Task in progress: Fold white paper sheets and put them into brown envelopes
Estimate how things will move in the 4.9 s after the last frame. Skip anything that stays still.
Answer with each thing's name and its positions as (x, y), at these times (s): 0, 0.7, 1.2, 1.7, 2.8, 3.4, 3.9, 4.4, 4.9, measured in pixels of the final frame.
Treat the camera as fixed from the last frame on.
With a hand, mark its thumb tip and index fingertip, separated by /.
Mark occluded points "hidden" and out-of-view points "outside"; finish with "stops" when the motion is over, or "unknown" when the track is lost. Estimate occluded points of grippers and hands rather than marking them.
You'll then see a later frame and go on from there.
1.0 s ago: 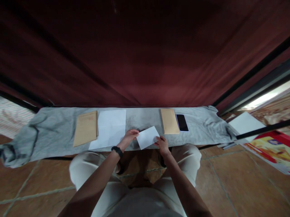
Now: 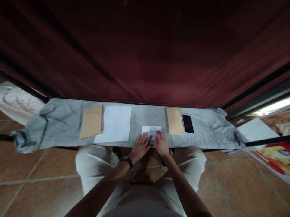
left hand: (151, 146)/(151, 137) (149, 136)/(146, 128) (148, 145)/(149, 136) (148, 145)/(147, 137) (147, 132)/(150, 127) (146, 131)/(143, 131) (147, 134)/(142, 133) (150, 134)/(147, 133) (150, 126)/(154, 128)
right hand: (157, 138)/(156, 133) (153, 140)/(154, 133) (149, 142)/(149, 134) (156, 144)/(157, 136) (158, 139)/(158, 133) (159, 139)/(160, 133) (159, 134)/(156, 136) unknown

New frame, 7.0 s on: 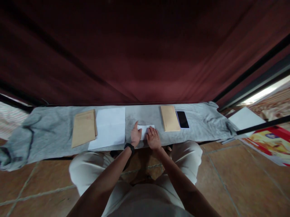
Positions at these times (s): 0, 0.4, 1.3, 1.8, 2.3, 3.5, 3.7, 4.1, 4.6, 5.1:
left hand: (142, 130)/(138, 122) (145, 135)/(146, 129) (145, 137)/(144, 130) (142, 147)/(143, 137) (141, 148)/(140, 137) (146, 136)/(147, 130) (145, 135)/(144, 128) (143, 135)/(140, 128) (141, 136)/(138, 128) (141, 141)/(142, 133)
right hand: (147, 135)/(147, 129) (148, 135)/(148, 128) (149, 134)/(150, 127) (149, 134)/(150, 127) (150, 140)/(150, 132) (148, 133)/(147, 128) (149, 133)/(150, 126) (147, 134)/(149, 127) (148, 136)/(151, 128) (153, 135)/(154, 129)

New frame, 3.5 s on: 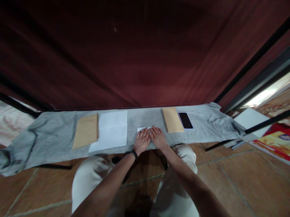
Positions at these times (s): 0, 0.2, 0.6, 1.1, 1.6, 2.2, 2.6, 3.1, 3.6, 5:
left hand: (148, 138)/(149, 131) (147, 137)/(146, 129) (145, 137)/(143, 129) (144, 137)/(140, 130) (143, 142)/(144, 134) (146, 146)/(147, 138) (142, 138)/(142, 133) (137, 130)/(136, 129) (138, 136)/(138, 131) (152, 146)/(150, 137)
right hand: (150, 134)/(150, 129) (151, 134)/(152, 128) (150, 135)/(151, 128) (151, 137)/(153, 129) (156, 137)/(157, 130) (156, 129)/(156, 124) (155, 127)/(153, 127) (157, 129)/(153, 131) (147, 139)/(144, 135) (154, 135)/(154, 129)

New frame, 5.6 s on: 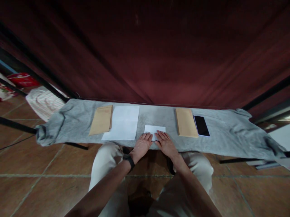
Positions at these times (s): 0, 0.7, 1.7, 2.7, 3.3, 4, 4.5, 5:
folded white paper sheet: (155, 132) (158, 127) (158, 123) (158, 126) (161, 126) (158, 134) (162, 133) (163, 134)
left hand: (151, 142)/(153, 137) (150, 131)/(149, 121) (142, 122)/(147, 125) (153, 128)/(151, 128) (154, 135)/(157, 128) (151, 133)/(149, 135) (141, 130)/(142, 128) (125, 127)/(116, 122)
right hand: (156, 142)/(155, 135) (164, 132)/(161, 130) (162, 132)/(163, 134) (164, 130)/(161, 132) (166, 129)/(162, 130) (166, 132)/(165, 132) (168, 129)/(167, 130) (170, 130)/(170, 127)

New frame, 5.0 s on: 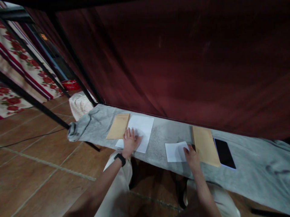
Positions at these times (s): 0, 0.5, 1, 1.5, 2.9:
brown envelope: (118, 127) (119, 126) (119, 125) (154, 138) (164, 155)
left hand: (139, 137)/(132, 130) (122, 133)/(111, 129) (123, 133)/(121, 132) (159, 150)/(155, 147) (161, 166)/(168, 148)
right hand: (185, 149)/(185, 146) (185, 150)/(184, 146) (185, 150)/(187, 143) (171, 149)/(168, 146) (176, 160)/(172, 158)

